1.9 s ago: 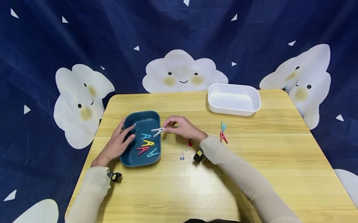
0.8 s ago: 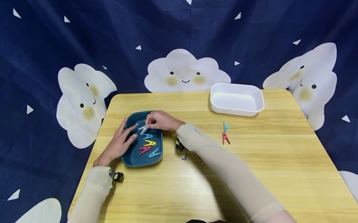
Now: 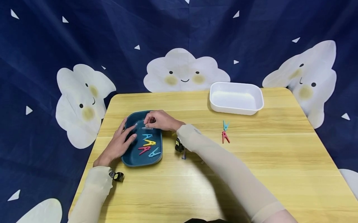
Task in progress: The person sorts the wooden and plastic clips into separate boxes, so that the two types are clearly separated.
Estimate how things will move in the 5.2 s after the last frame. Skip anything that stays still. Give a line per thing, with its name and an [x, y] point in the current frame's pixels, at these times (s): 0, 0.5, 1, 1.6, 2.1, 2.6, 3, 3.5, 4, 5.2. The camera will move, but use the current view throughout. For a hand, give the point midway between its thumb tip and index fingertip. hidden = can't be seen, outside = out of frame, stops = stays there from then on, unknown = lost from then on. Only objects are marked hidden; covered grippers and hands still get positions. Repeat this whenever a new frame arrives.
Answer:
light blue plastic clothespin: hidden [183, 131] [183, 131] [183, 131] [183, 131] [183, 130] [182, 130] [179, 126] [171, 124] [150, 128]
right hand: [144, 126] [153, 124] [168, 122] [180, 125] [184, 127] [184, 129] [184, 129] [181, 125] [173, 124] [153, 128]

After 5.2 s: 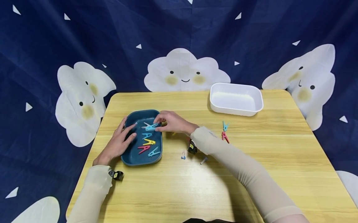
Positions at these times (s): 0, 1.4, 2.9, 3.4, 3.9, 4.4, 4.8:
light blue plastic clothespin: [151, 128] [144, 134] stops
right hand: [153, 128] [143, 132] [172, 123] [178, 127] stops

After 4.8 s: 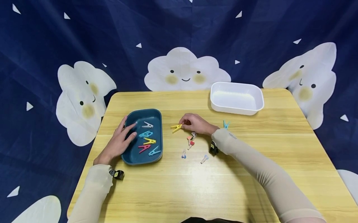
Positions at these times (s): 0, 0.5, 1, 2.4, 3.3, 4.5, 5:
yellow plastic clothespin: [177, 128] [178, 120] [173, 115] [147, 124] [151, 129] stops
right hand: [179, 126] [181, 119] [176, 115] [150, 123] [148, 123] [176, 120] [191, 120]

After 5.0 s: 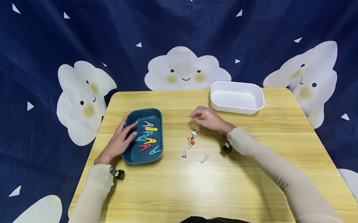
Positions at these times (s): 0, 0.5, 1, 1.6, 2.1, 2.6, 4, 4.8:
light blue plastic clothespin: [226, 125] [226, 125] [226, 125] [226, 125] [226, 125] [226, 125] [198, 119] [174, 119]
right hand: [191, 119] [207, 120] [219, 120] [227, 121] [228, 121] [229, 124] [202, 118] [178, 117]

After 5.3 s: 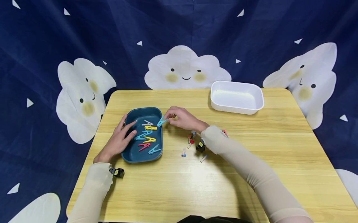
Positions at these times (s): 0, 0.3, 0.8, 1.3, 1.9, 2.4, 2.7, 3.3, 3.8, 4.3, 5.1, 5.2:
light blue plastic clothespin: [162, 122] [155, 126] [146, 133] [146, 138] stops
right hand: [165, 121] [157, 125] [148, 131] [145, 134] [148, 132] [160, 128] [168, 127] [183, 125] [196, 123] [211, 123] [225, 131] [226, 133]

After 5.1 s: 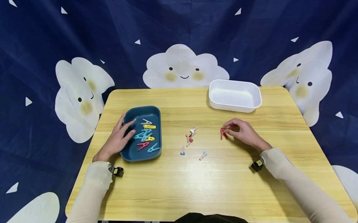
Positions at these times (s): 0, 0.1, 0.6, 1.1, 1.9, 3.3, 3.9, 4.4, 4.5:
red plastic clothespin: [223, 133] [223, 133] [223, 133] [222, 133] [206, 128] [170, 123] [153, 133] [143, 143] [142, 145]
right hand: [224, 129] [224, 131] [224, 134] [224, 132] [207, 128] [170, 122] [153, 132] [143, 142] [141, 143]

